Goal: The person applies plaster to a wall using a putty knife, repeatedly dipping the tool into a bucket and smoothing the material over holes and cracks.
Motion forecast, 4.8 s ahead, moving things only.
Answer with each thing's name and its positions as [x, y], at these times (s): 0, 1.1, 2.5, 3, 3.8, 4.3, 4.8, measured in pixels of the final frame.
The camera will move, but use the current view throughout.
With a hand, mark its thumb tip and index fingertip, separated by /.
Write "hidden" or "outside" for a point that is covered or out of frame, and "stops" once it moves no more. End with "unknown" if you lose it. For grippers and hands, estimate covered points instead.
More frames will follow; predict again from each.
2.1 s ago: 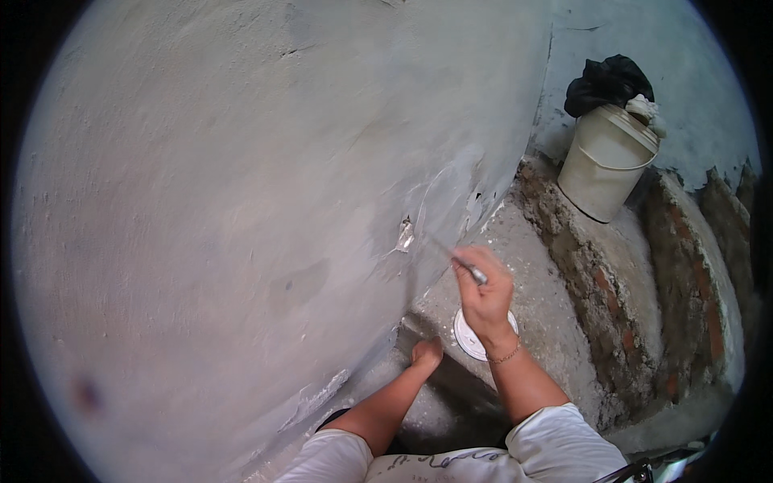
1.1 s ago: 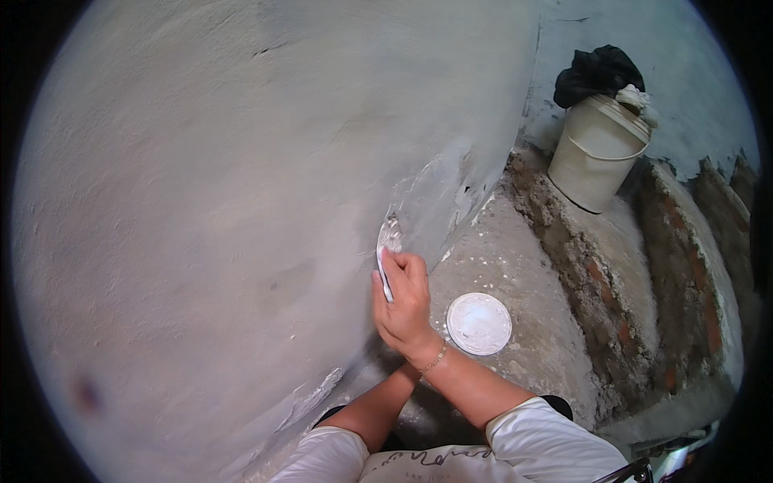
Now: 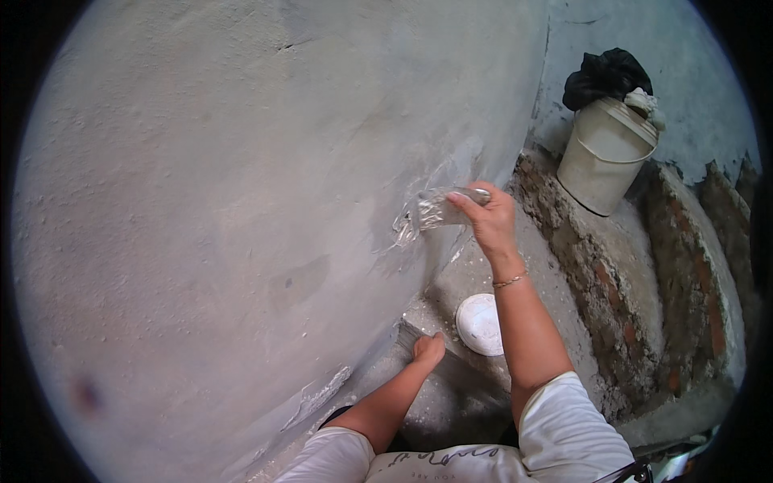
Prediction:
flat rectangular metal putty scraper: [449, 206] [448, 228] [422, 282] [422, 273] [431, 253] [432, 266] [451, 242]
right hand: [450, 200]/[454, 198] [435, 246]/[439, 225] [413, 294]/[416, 283] [431, 276]/[429, 271] [436, 242]/[436, 243] [447, 253]/[446, 250] [454, 235]/[451, 227]

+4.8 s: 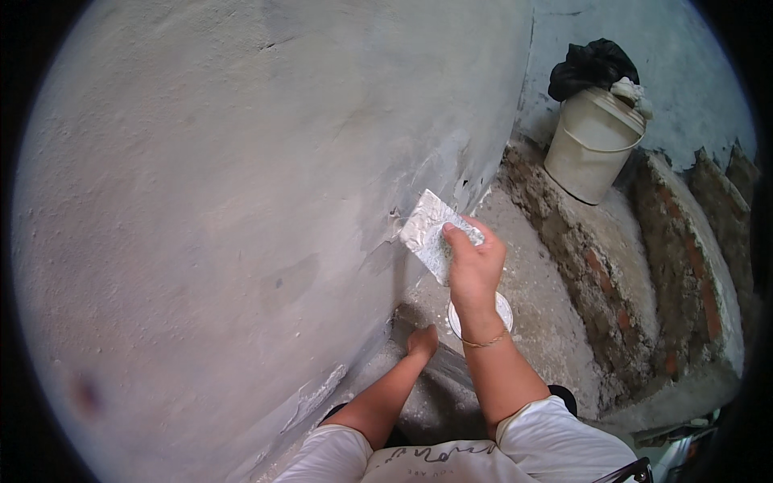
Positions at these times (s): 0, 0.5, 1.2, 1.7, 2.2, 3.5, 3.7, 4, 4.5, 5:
flat rectangular metal putty scraper: [437, 235] [406, 267] [449, 178] [442, 232] [427, 248] [407, 181] [402, 270] [398, 284] [409, 229] [454, 206]
right hand: [440, 228]/[437, 221] [407, 266]/[406, 248] [448, 194]/[448, 178] [437, 256]/[434, 234] [437, 275]/[429, 248] [423, 226]/[410, 201] [416, 297]/[404, 281] [423, 286]/[411, 279] [423, 232]/[424, 225] [454, 216]/[455, 206]

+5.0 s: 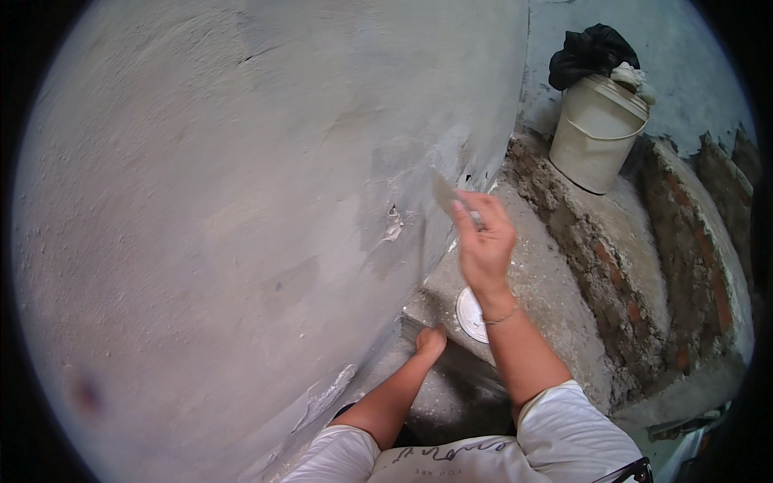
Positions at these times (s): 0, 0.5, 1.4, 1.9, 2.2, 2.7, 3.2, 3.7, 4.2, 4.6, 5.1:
flat rectangular metal putty scraper: [454, 202] [441, 240] [387, 273] [397, 238] [416, 177] [455, 236] [435, 199] [472, 131] [457, 215] [442, 234] [363, 243]
left hand: [441, 323]/[434, 336] [439, 326]/[435, 333] [444, 324]/[438, 326] [441, 323]/[431, 333] [441, 323]/[433, 334] [437, 323]/[430, 337] [434, 327]/[424, 337] [434, 328]/[420, 338] stops
right hand: [455, 212]/[456, 202] [430, 247]/[430, 226] [401, 305]/[384, 293] [423, 255]/[408, 245] [443, 215]/[434, 191] [464, 240]/[464, 233] [447, 217]/[439, 204] [480, 151]/[473, 136] [462, 232]/[460, 219] [459, 230]/[452, 218] [361, 250]/[368, 223]

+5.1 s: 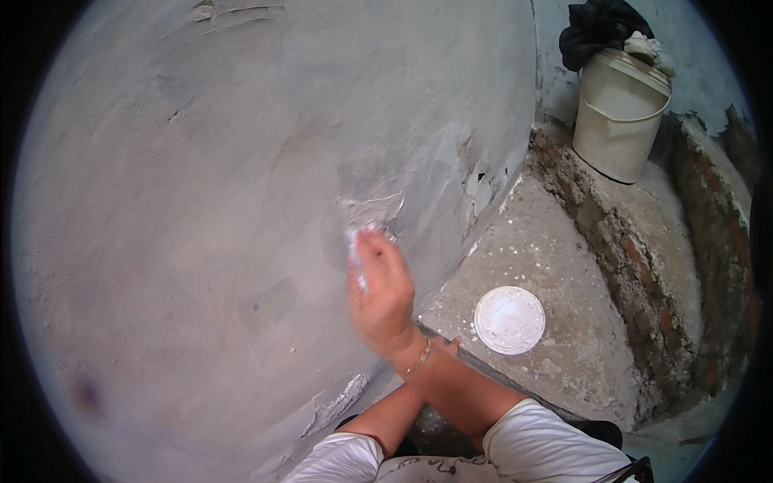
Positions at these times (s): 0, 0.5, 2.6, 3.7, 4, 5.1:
flat rectangular metal putty scraper: [358, 256] [456, 212] [392, 245] [419, 232] [387, 240] [398, 273]
left hand: [459, 340]/[443, 344] [465, 333]/[453, 336] [462, 337]/[451, 337] [465, 335]/[453, 337] [465, 333]/[450, 336] [466, 334]/[457, 336]
right hand: [357, 263]/[360, 236] [454, 234]/[452, 211] [415, 233]/[418, 225] [422, 252]/[416, 229] [402, 261]/[392, 244] [407, 295]/[398, 281]

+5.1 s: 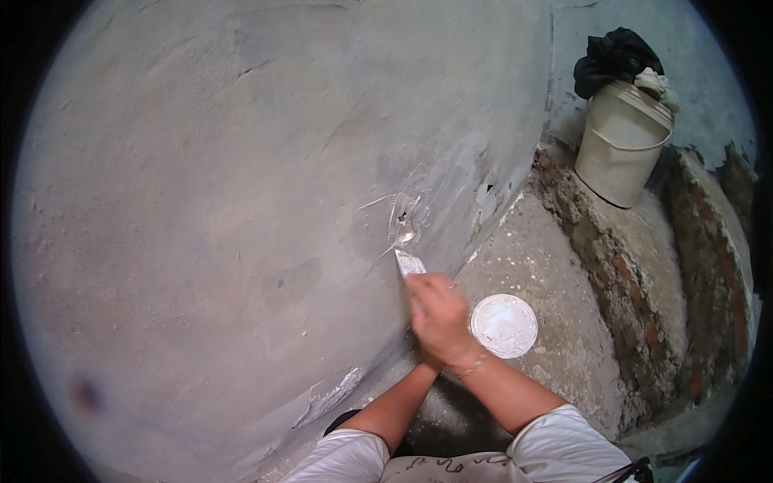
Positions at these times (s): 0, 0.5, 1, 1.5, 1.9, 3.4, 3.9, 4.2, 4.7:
flat rectangular metal putty scraper: [412, 268] [428, 260] [444, 251] [402, 260] [410, 247] [411, 237] [402, 276] [404, 254] [395, 264]
right hand: [417, 290]/[411, 276] [438, 237]/[440, 235] [451, 232]/[453, 231] [425, 268]/[422, 257] [421, 265]/[419, 261] [435, 245]/[434, 245] [405, 308]/[399, 297] [398, 286]/[398, 268] [395, 287]/[394, 271]

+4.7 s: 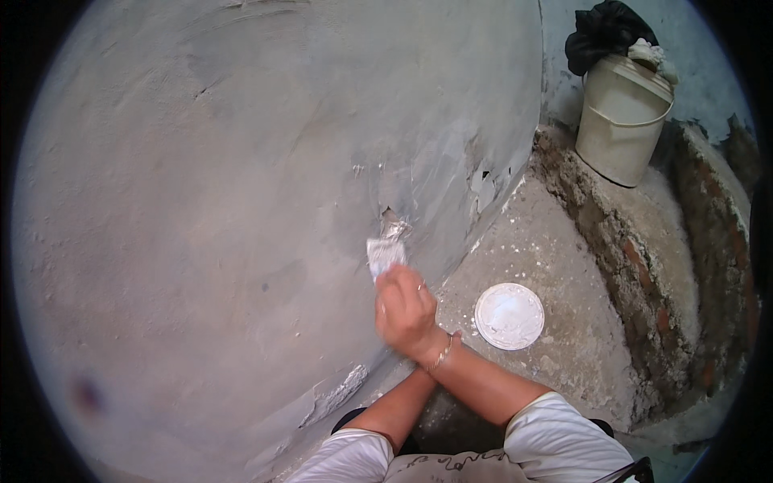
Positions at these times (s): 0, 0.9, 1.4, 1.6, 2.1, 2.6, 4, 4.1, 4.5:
flat rectangular metal putty scraper: [386, 260] [426, 185] [422, 222] [430, 210] [438, 181] [424, 281] [390, 244] [369, 259] [425, 284]
right hand: [388, 282]/[385, 267] [438, 216]/[437, 205] [439, 215]/[444, 208] [439, 205]/[446, 201] [460, 205]/[460, 190] [443, 291]/[439, 280] [378, 260]/[381, 238] [367, 279]/[370, 253] [417, 288]/[417, 271]

